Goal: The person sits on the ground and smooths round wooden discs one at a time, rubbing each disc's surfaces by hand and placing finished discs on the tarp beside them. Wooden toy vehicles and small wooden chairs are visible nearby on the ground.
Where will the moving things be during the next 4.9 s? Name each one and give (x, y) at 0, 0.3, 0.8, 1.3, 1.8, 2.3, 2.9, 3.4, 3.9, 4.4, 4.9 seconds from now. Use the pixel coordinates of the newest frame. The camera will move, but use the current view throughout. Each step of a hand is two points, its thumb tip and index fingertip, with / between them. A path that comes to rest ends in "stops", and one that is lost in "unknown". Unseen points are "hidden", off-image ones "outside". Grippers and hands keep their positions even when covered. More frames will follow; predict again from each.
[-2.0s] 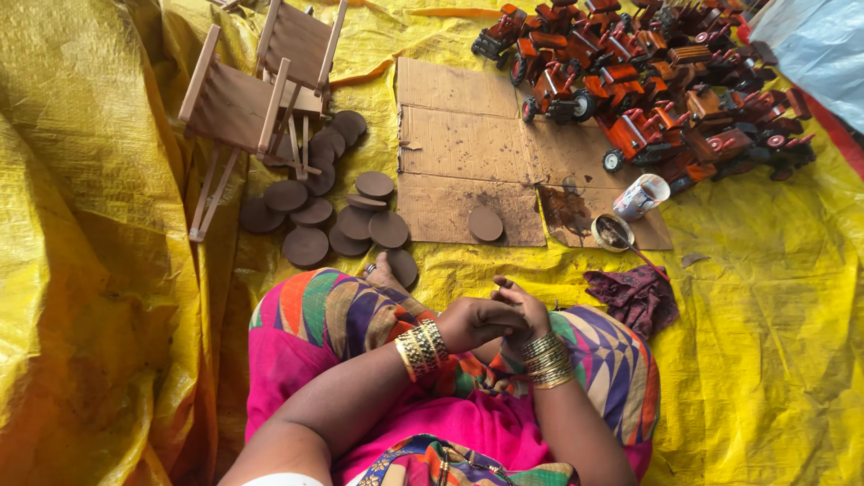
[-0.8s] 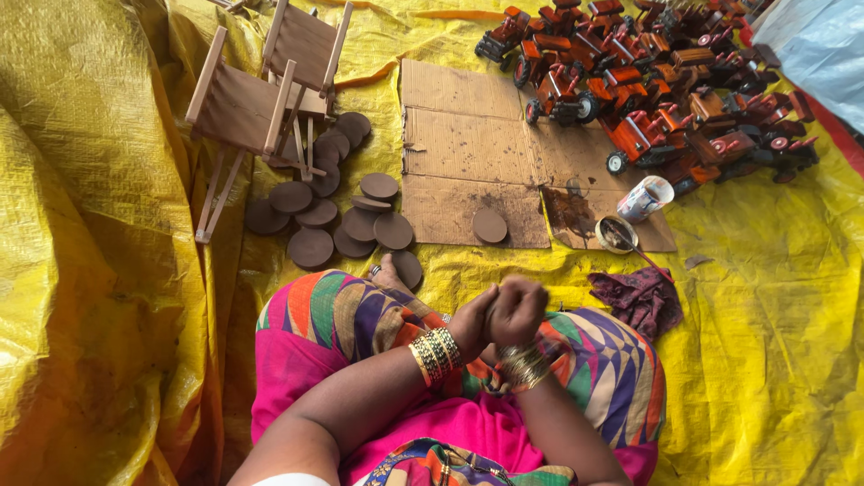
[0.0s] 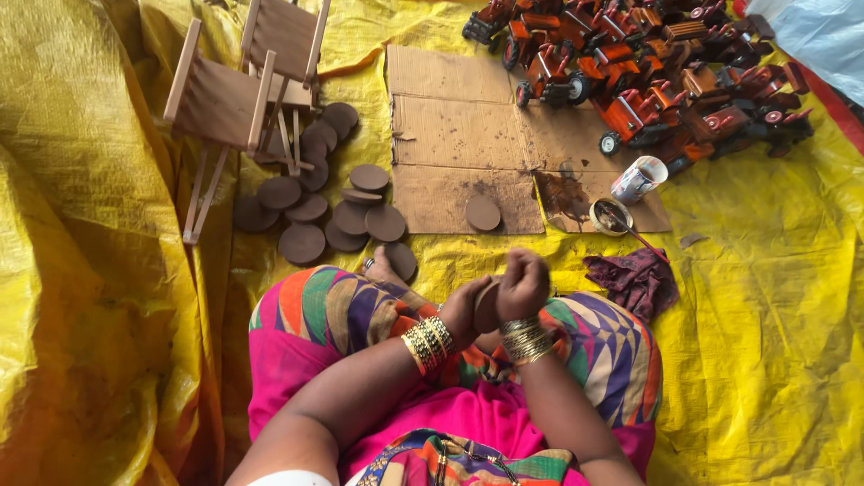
round brown wooden disc: (487, 306) (486, 307) (484, 308) (482, 309) (479, 309) (476, 310) hidden hidden (477, 311) (470, 317) hidden
left hand: (484, 279)/(503, 285) (480, 277)/(501, 282) (481, 281)/(502, 284) (478, 277)/(496, 284) (478, 276)/(497, 282) (470, 281)/(488, 285) (484, 284)/(500, 285) (475, 272)/(492, 281) (477, 280)/(496, 285) (474, 281)/(495, 286) (481, 302)/(494, 288)
right hand: (502, 263)/(506, 265) (490, 269)/(495, 270) (502, 264)/(501, 267) (475, 277)/(481, 277) (487, 270)/(492, 274) (492, 266)/(497, 270) (468, 283)/(476, 279) (473, 283)/(478, 279) (494, 268)/(497, 268) (488, 271)/(493, 268) (462, 292)/(467, 286)

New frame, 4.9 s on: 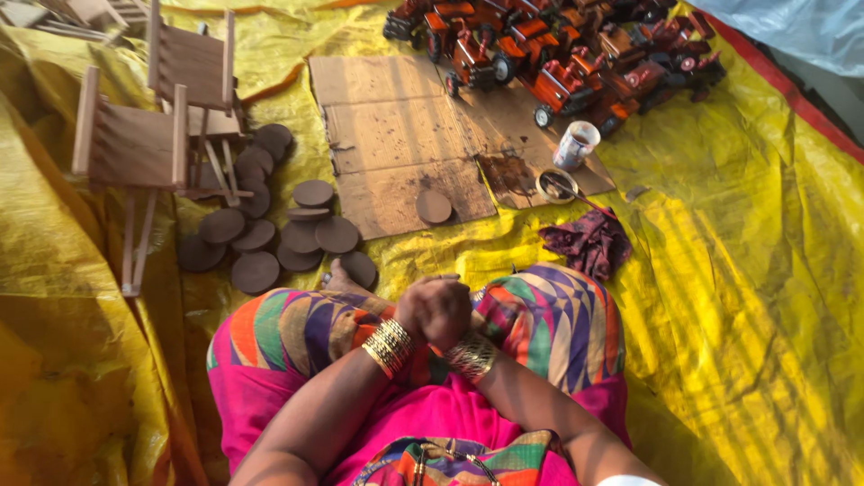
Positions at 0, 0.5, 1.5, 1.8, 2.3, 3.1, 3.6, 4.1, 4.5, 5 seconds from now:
round brown wooden disc: hidden hidden (503, 228) (652, 275) (645, 316) (587, 228) (509, 215) (651, 233) (652, 268) (652, 268)
dark folded sandpaper: hidden hidden hidden (636, 330) (621, 351) (607, 283) (531, 254) (618, 256) (608, 254) (596, 251)
left hand: (444, 292)/(454, 276) (427, 269)/(452, 271) (406, 255)/(421, 259) (414, 280)/(421, 277) (396, 293)/(401, 291) (425, 285)/(431, 283) (433, 290)/(440, 288) (426, 307)/(434, 307) stops
right hand: (423, 285)/(426, 279) (417, 294)/(417, 287) (521, 229)/(518, 230) (660, 283)/(645, 290) (652, 311)/(640, 315) (596, 232)/(596, 235) (508, 210)/(515, 216) (627, 229)/(628, 243) (601, 243)/(606, 250) (595, 220)/(603, 221)

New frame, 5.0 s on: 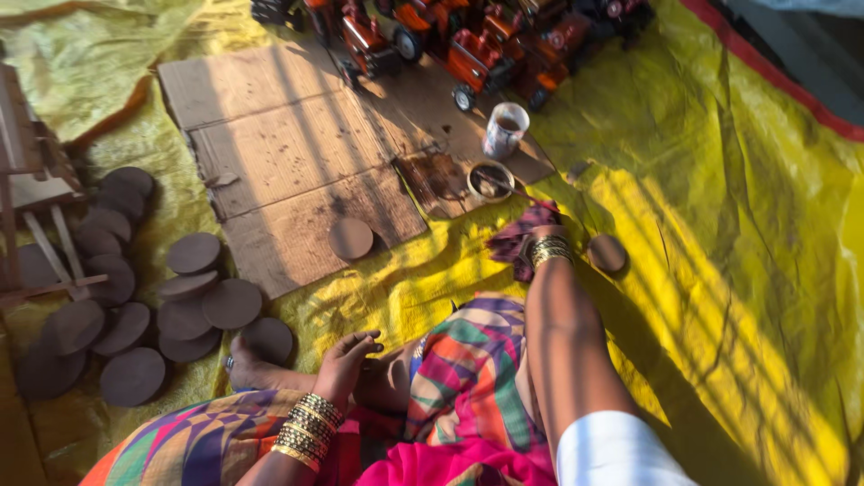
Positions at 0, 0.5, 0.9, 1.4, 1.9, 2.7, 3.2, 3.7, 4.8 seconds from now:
dark folded sandpaper: (543, 238) (531, 237) (503, 237) (510, 212) (557, 217) (643, 258) (679, 280) (675, 283) (653, 312)
stained maroon rag: (521, 235) (599, 187) stops
left hand: (369, 340)/(378, 334) (381, 329)/(388, 321) (443, 453)/(474, 412) outside outside outside outside outside outside
right hand: (538, 201)/(547, 200) (544, 190)/(536, 201) (501, 175)/(498, 180) (515, 143)/(516, 137) (569, 147)/(566, 138) (669, 177)/(670, 165) (714, 201)/(711, 193) (689, 217)/(681, 211) (667, 233)/(664, 222)

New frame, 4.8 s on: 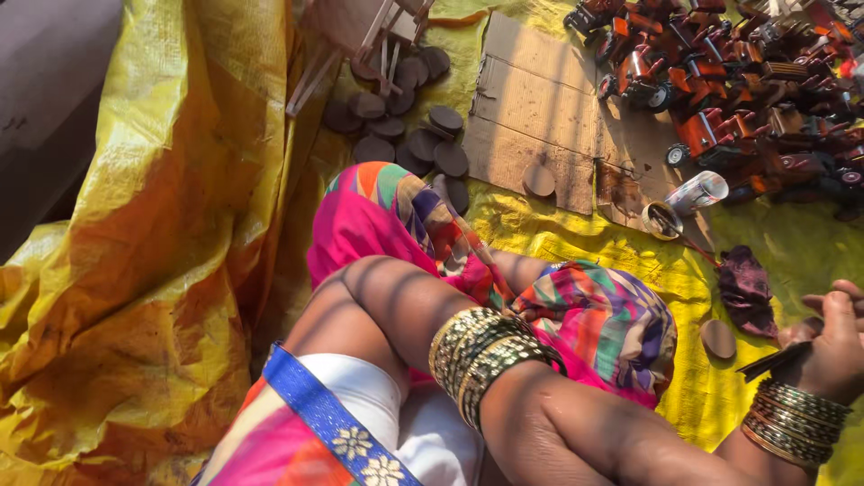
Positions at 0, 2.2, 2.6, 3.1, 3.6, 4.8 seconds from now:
round brown wooden disc: (539, 181) (539, 181) (539, 181) (539, 181) (539, 199) (581, 164)
dark folded sandpaper: (774, 360) hidden outside (737, 294) (703, 350) (691, 322)
left hand: outside/(602, 482) (543, 347)/(561, 344) (524, 337)/(544, 359) (523, 270)/(540, 271) (535, 217)/(539, 188) (567, 164)/(584, 144)

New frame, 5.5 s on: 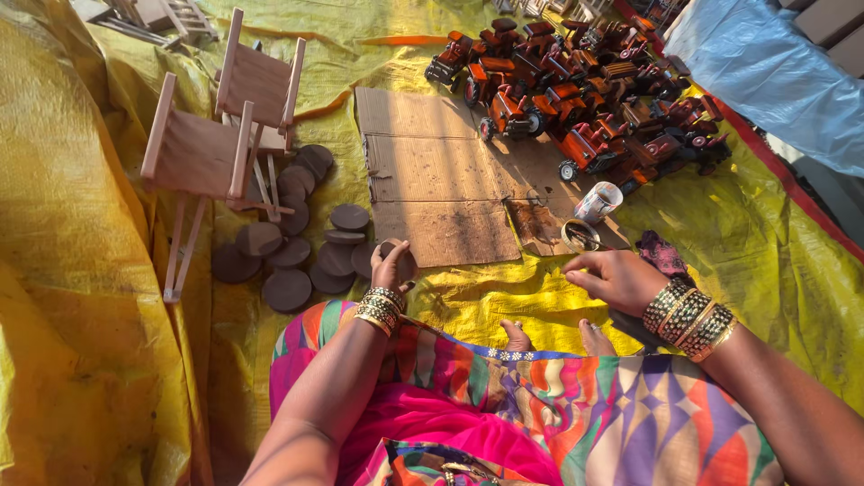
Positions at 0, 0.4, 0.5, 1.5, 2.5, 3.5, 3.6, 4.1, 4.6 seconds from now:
round brown wooden disc: (396, 258) (402, 260) (406, 264) hidden (430, 279) (440, 281) (432, 285) hidden hidden
dark folded sandpaper: (632, 328) (658, 337) (665, 339) hidden hidden hidden hidden hidden hidden
left hand: (407, 240)/(382, 240) (407, 244)/(390, 244) (397, 241)/(399, 241) (410, 242)/(438, 237) (420, 254)/(441, 256) (427, 255)/(449, 258) (425, 255)/(446, 255) (424, 262)/(445, 262) (427, 267)/(446, 269)
right hand: (572, 280)/(572, 274) (601, 291)/(610, 285) (611, 279)/(611, 261) (410, 250)/(416, 228) (432, 238)/(442, 248) (456, 231)/(460, 216) (446, 240)/(450, 225) (436, 255)/(442, 236) (447, 241)/(447, 228)

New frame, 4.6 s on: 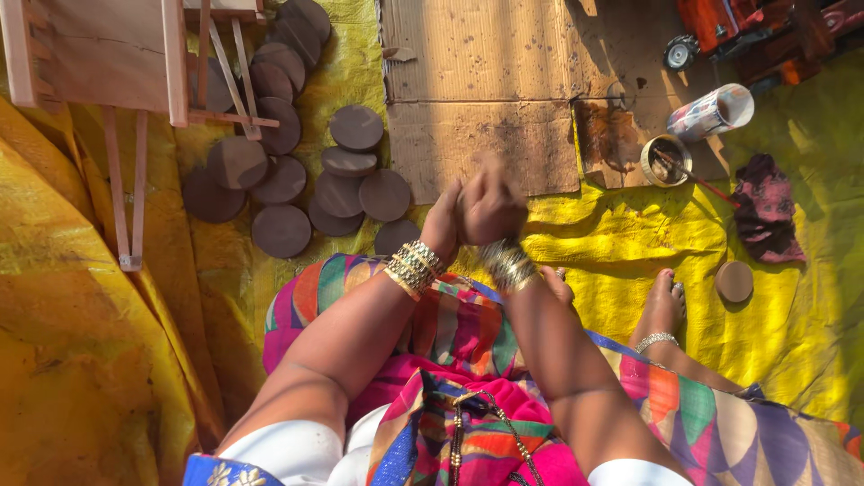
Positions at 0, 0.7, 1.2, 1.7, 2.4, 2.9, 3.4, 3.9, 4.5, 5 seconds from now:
round brown wooden disc: hidden (455, 206) hidden hidden (467, 202) (471, 205) (475, 205) (474, 204) (481, 204) (486, 204)
left hand: (456, 181)/(480, 184) (452, 177)/(479, 176) (451, 174)/(476, 175) (456, 171)/(482, 173) (454, 174)/(481, 174) (456, 179)/(479, 178) (460, 176)/(486, 178) (463, 175)/(488, 180) (494, 225)/(498, 214) (488, 221)/(499, 199)
right hand: (487, 165)/(489, 146) (482, 165)/(489, 143) (473, 181)/(476, 159) (475, 175)/(480, 157) (495, 150)/(497, 132) (504, 143)/(506, 124) (507, 145)/(512, 127) (509, 143)/(511, 126) (469, 159)/(474, 150) (496, 145)/(494, 143)

